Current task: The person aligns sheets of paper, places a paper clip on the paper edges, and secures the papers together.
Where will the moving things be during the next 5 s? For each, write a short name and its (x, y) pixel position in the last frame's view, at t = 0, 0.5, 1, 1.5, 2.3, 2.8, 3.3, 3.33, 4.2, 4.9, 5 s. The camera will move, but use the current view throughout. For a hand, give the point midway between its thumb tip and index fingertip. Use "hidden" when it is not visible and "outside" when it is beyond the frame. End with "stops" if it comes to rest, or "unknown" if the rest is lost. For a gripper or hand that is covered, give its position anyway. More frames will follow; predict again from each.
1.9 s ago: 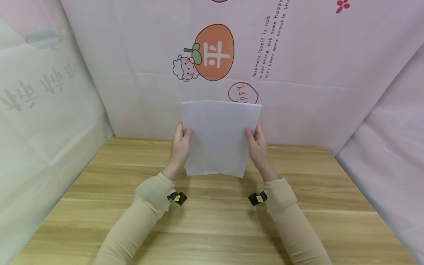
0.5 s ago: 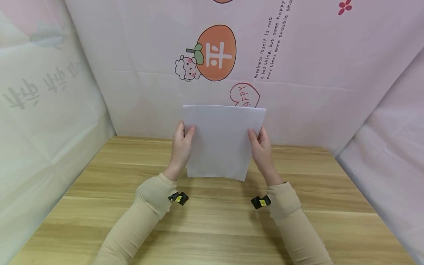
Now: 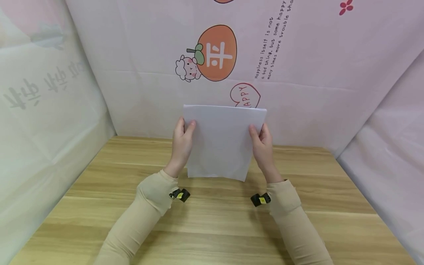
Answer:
left hand: (198, 120) (199, 117) (198, 116) (199, 117) (199, 114) (197, 112) (196, 112) (196, 112) (197, 113) (198, 110) (198, 110)
right hand: (256, 121) (258, 117) (258, 116) (259, 115) (261, 114) (262, 112) stops

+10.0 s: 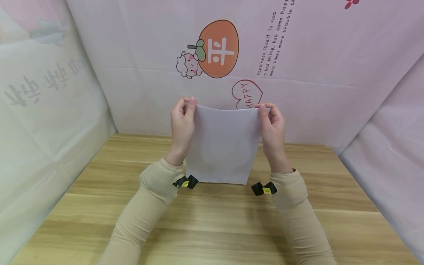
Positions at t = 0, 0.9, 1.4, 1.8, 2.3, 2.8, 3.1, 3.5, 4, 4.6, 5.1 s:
left hand: (200, 102) (197, 104) (198, 109) (193, 112) stops
right hand: (263, 106) (264, 109) (264, 109) (263, 108) (263, 107) (263, 107) (264, 110) (268, 116) (267, 124) (264, 133) (262, 139)

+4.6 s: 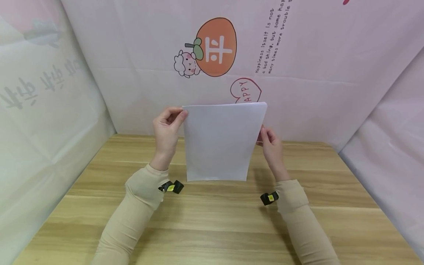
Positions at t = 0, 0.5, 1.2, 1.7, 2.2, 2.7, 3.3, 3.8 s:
right hand: (263, 131) (262, 138) (261, 141) (260, 143) (259, 144) stops

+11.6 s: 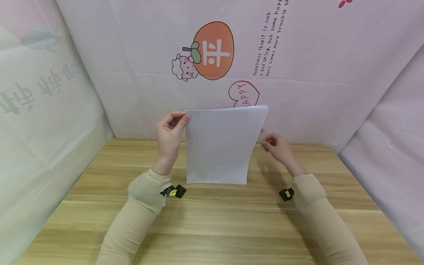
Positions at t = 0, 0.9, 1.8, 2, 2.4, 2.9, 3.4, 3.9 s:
small paper clip: (261, 141) (264, 140) (261, 133) (260, 133) (257, 134) (251, 132) (243, 125) (236, 119)
right hand: (267, 142) (269, 140) (267, 136) (266, 134) (264, 132) (258, 128) (250, 122) (242, 117)

